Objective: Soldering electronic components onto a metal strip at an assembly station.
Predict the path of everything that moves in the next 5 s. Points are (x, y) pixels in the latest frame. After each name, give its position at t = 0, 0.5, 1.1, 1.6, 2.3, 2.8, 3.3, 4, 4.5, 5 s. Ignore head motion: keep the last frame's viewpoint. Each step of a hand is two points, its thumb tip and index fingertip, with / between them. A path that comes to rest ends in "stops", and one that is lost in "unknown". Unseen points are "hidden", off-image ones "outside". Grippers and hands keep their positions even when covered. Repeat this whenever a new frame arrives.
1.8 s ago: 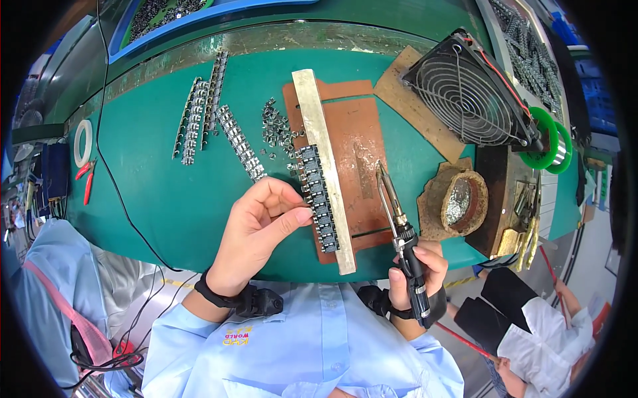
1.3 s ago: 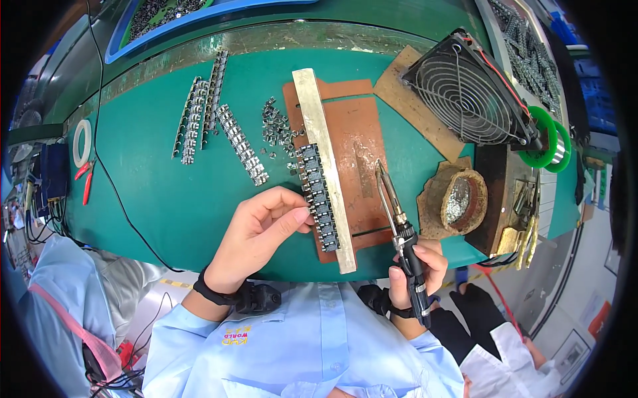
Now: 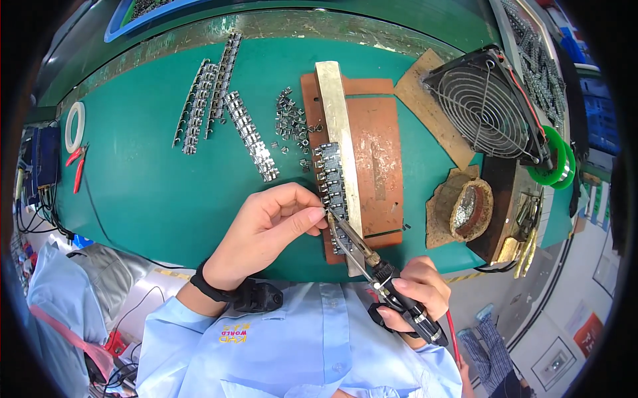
black soldering iron with solder feeder: (384, 276) (389, 279) (385, 279) (384, 287) (456, 273) (433, 256) stops
small electronic component: (285, 150) (285, 150) (285, 150) (285, 150) (285, 150) (284, 153) (290, 207) (315, 221) (316, 218) (327, 219)
left hand: (318, 213)/(323, 214) (318, 216)/(323, 217) (317, 215)/(322, 216) (320, 218)/(325, 219) (321, 225)/(324, 226) (288, 169)/(292, 158) (298, 231)/(304, 225) (326, 249)/(330, 237) (335, 244)/(335, 234) (347, 244)/(341, 235)
right hand: (373, 307)/(397, 281) (378, 313)/(402, 283) (376, 310)/(398, 284) (374, 324)/(398, 293) (434, 295)/(463, 282) (411, 288)/(445, 267) stops

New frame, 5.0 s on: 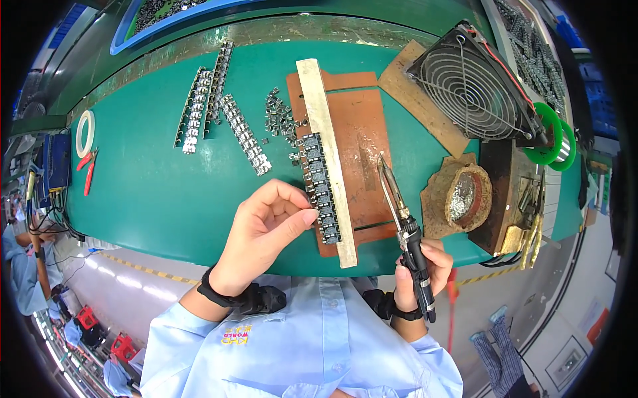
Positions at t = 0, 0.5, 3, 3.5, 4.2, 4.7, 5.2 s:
black soldering iron with solder feeder: (409, 234) hidden (360, 267) (359, 267) (406, 232) (414, 239) (420, 249)

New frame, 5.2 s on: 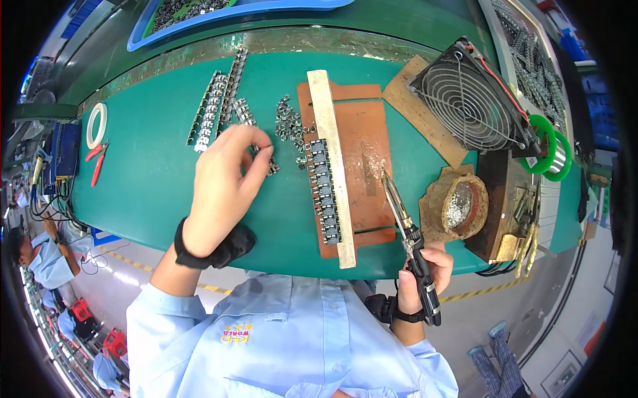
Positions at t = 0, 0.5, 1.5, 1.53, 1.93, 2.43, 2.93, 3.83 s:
black soldering iron with solder feeder: (413, 242) (407, 239) (399, 249) (400, 250) (406, 243) (408, 237) (410, 236) (406, 239)
small electronic component: (271, 146) (307, 224) (299, 242) (297, 240) (305, 224) (317, 219) (323, 219) (319, 223)
left hand: (266, 156)/(263, 146) (300, 228)/(301, 222) (294, 247)/(296, 237) (294, 247)/(296, 237) (303, 232)/(306, 224) (311, 221)/(313, 218) (319, 220)/(319, 218) (315, 224)/(317, 226)
right hand: (396, 274)/(425, 251) (387, 270)/(417, 247) (382, 276)/(409, 256) (383, 276)/(410, 256) (389, 270)/(415, 250) (392, 265)/(417, 244) (395, 265)/(420, 245) (390, 270)/(415, 248)

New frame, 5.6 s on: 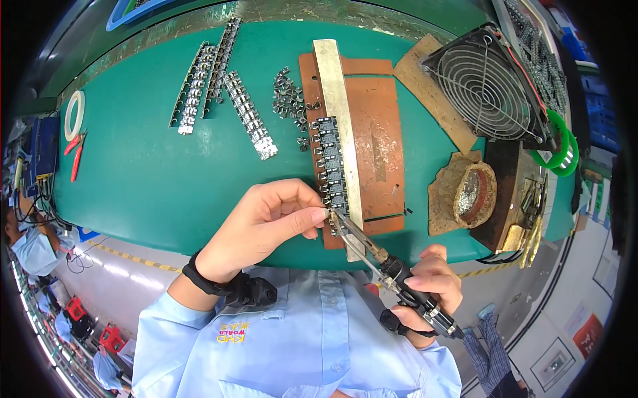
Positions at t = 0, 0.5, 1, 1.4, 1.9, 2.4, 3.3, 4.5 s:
black soldering iron with solder feeder: (394, 272) (395, 275) (397, 277) (447, 235) (448, 248) (452, 253) hidden (393, 290)
small electronic component: hidden (330, 212) (330, 213) (340, 215) (345, 224) (345, 224) hidden hidden
small electronic component: hidden hidden hidden (325, 152) (331, 164) (336, 168) (337, 232) hidden
right hand: (385, 313)/(412, 282) (386, 310)/(411, 285) (390, 313)/(416, 288) (428, 270)/(458, 246) (430, 283)/(460, 258) (434, 288)/(464, 263) unknown

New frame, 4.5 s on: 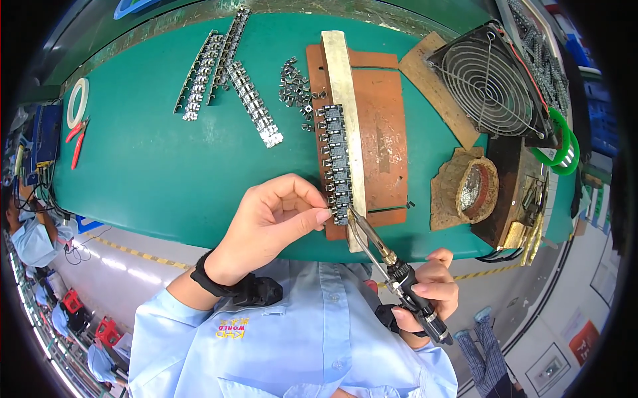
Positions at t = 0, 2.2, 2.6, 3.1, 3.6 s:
black soldering iron with solder feeder: (400, 275) (395, 281) (467, 269) (446, 267) (391, 249)
right hand: (384, 309)/(420, 286) (389, 316)/(414, 291) (446, 305)/(470, 282) (439, 299)/(465, 272) (384, 292)/(414, 261)

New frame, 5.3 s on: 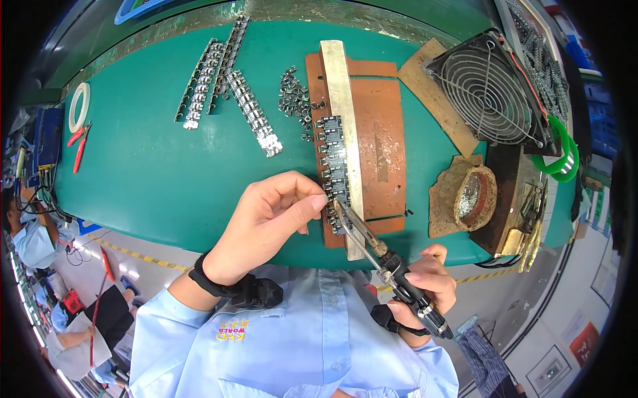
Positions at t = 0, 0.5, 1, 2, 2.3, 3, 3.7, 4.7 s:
black soldering iron with solder feeder: hidden (387, 263) (398, 265) (445, 241) (450, 250) (454, 266) (446, 270) (444, 257)
silver metal strip of parts: (254, 112) (254, 112) (254, 112) (254, 112) (254, 112) (270, 160) (278, 174) (278, 174)
small electronic component: hidden hidden hidden hidden hidden (319, 203) (338, 271) (356, 256)

